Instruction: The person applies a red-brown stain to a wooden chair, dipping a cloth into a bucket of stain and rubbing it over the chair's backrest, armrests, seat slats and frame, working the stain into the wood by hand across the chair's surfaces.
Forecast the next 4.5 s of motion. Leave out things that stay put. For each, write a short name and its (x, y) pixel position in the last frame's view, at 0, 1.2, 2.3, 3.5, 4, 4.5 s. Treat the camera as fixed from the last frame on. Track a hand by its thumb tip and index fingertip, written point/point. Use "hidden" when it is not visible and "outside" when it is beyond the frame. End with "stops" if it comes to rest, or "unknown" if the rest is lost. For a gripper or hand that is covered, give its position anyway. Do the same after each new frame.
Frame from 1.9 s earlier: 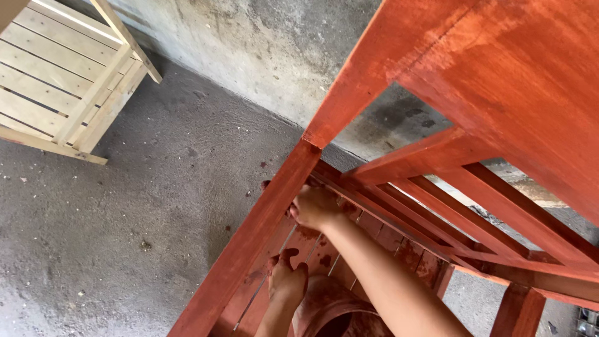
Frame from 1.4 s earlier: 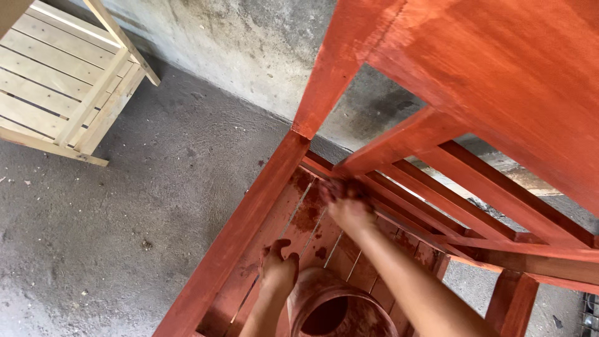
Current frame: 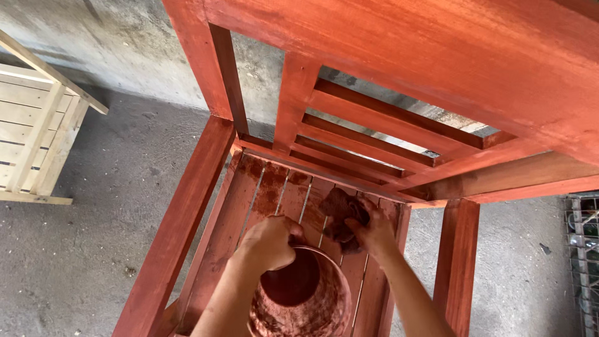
stain-soaked dark red cloth: (343, 217) (323, 214) (316, 206) (308, 205) (295, 182) (292, 180)
plastic bucket of stain: (299, 294) (268, 282) (267, 270) stops
left hand: (279, 255)/(303, 236) (283, 248)/(280, 221) (272, 213)/(274, 213) (258, 211)/(257, 200) (267, 224)/(258, 211) (267, 223)/(260, 204)
right hand: (344, 217)/(354, 194) (377, 180)/(372, 173) (356, 198)/(364, 189) (305, 183)/(313, 172) (240, 164)/(253, 156) (245, 156)/(245, 162)

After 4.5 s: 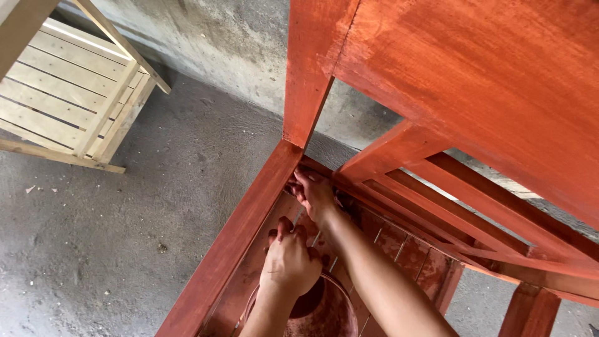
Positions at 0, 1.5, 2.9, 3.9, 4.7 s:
stain-soaked dark red cloth: (339, 204) (321, 208) (389, 233) (383, 231) (354, 208)
left hand: (312, 256)/(308, 232) (314, 255)/(305, 228) (318, 250)/(299, 229) (310, 255)/(299, 242) (304, 250)/(303, 233)
right hand: (296, 169)/(294, 174) (333, 193)/(338, 190) (404, 220)/(422, 212) (389, 215)/(413, 211) (364, 201)/(381, 186)

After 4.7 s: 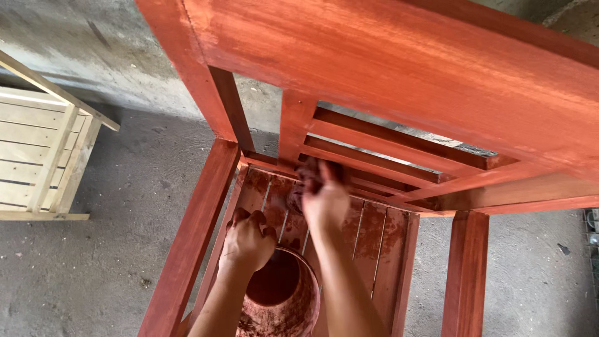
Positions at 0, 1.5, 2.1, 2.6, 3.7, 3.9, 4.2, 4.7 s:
stain-soaked dark red cloth: (305, 185) (302, 193) (370, 219) (386, 234) (414, 211) (397, 213) (379, 218) (368, 219)
left hand: (266, 234)/(264, 220) (266, 239)/(262, 224) (262, 235)/(262, 225) (260, 229)/(259, 225) (249, 239)/(254, 231) (249, 239)/(253, 232) (252, 239)/(255, 234) (258, 236)/(258, 228)
right hand: (312, 177)/(324, 160) (301, 190)/(315, 174) (375, 225)/(381, 192) (400, 235)/(408, 217) (417, 208)/(427, 198) (398, 216)/(405, 205) (386, 214)/(390, 206) (375, 216)/(380, 213)

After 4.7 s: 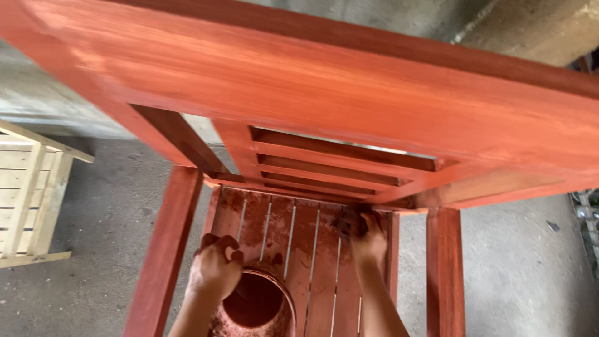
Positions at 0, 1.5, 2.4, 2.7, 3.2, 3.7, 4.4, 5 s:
stain-soaked dark red cloth: (350, 221) (250, 176) (262, 198) (277, 209) (318, 221) (276, 175) (233, 197) (254, 165)
left hand: (235, 253)/(236, 245) (251, 241)/(227, 214) (252, 243)/(238, 217) (253, 241)/(232, 212) (290, 233)/(280, 193) (250, 182)/(245, 159) (199, 221)/(195, 150) (166, 115)/(231, 112)
right hand: (356, 217)/(361, 213) (251, 182)/(251, 165) (267, 204)/(260, 191) (292, 210)/(290, 191) (332, 223)/(342, 195) (307, 196)/(307, 141) (301, 141)/(261, 157) (311, 120)/(305, 112)

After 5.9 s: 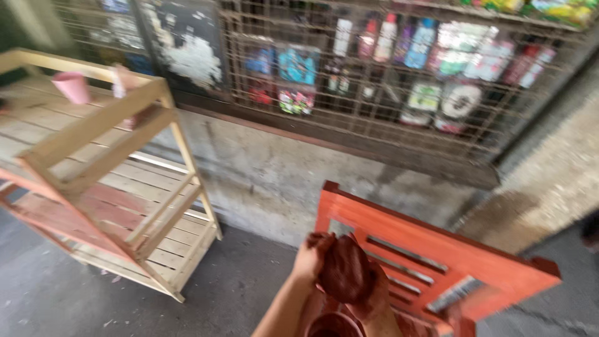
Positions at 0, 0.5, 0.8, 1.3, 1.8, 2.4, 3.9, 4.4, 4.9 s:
stain-soaked dark red cloth: (344, 269) (394, 308) (502, 335) (502, 309) (390, 255) (285, 219) (470, 271) (575, 319) (531, 322)
left hand: (333, 233)/(336, 237) (389, 276)/(377, 264) (397, 289)/(390, 283) (332, 291)/(334, 283) (298, 281)/(298, 274) (256, 286)/(254, 278) (334, 286)/(338, 281) (384, 298)/(387, 292) (377, 302)/(380, 299)
right hand: (373, 260)/(346, 239) (436, 305)/(403, 289) (506, 335)/(525, 326) (484, 296)/(523, 309) (374, 238)/(377, 242) (283, 214)/(292, 209) (479, 296)/(458, 269) outside/(560, 311) (533, 316)/(563, 330)

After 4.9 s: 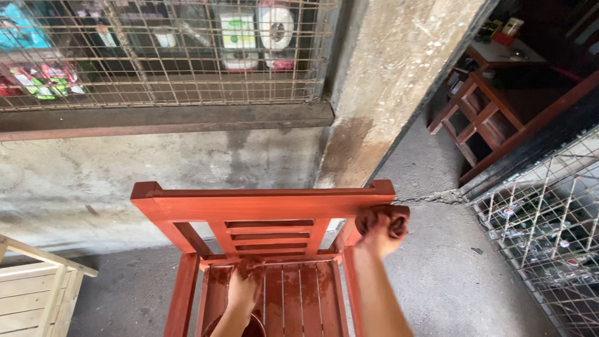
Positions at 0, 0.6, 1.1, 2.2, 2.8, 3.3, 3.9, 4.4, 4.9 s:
stain-soaked dark red cloth: (382, 221) (282, 212) (135, 223) (309, 219) (395, 219) (361, 262) (346, 266) outside outside
left hand: (258, 268)/(262, 263) (189, 293)/(194, 280) (141, 328)/(142, 312) (226, 285)/(229, 270) (269, 280)/(272, 274) (280, 319)/(281, 312) outside/(292, 333) outside outside
right hand: (382, 216)/(402, 216) (260, 205)/(298, 227) (126, 216)/(155, 213) (329, 251)/(311, 232) (408, 242)/(396, 237) (362, 271)/(359, 254) (343, 281)/(344, 261) outside outside

